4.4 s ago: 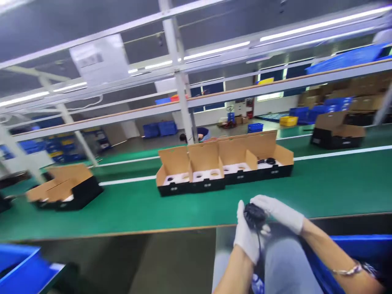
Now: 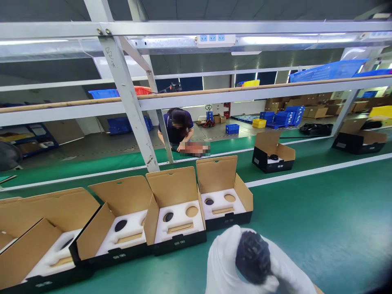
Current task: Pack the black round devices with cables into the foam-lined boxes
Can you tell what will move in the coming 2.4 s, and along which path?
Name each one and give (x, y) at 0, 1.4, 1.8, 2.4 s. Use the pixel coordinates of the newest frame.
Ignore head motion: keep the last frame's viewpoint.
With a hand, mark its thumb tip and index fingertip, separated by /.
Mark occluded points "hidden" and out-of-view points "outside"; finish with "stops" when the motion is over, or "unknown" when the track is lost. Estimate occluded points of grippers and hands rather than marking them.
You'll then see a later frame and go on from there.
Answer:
black round device with cable: (253, 256) (209, 208) (224, 182) (221, 195)
left hand: (266, 272)/(231, 233) (192, 226)/(194, 223) (214, 170)/(212, 173) (213, 208)/(211, 198)
right hand: (261, 258)/(232, 232) (227, 199)/(225, 197) (212, 176)/(209, 167) (222, 192)/(221, 192)

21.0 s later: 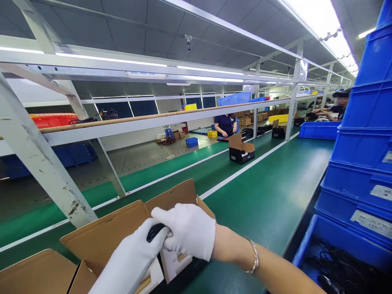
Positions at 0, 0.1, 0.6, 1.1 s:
black round device with cable: (157, 233) (163, 230) (182, 216) (186, 222)
left hand: (156, 228)/(160, 228) (160, 222)/(164, 223) (171, 204)/(164, 196) (182, 234)/(185, 219)
right hand: (158, 243)/(155, 227) (162, 235)/(158, 220) (169, 207)/(175, 205) (174, 212)/(179, 212)

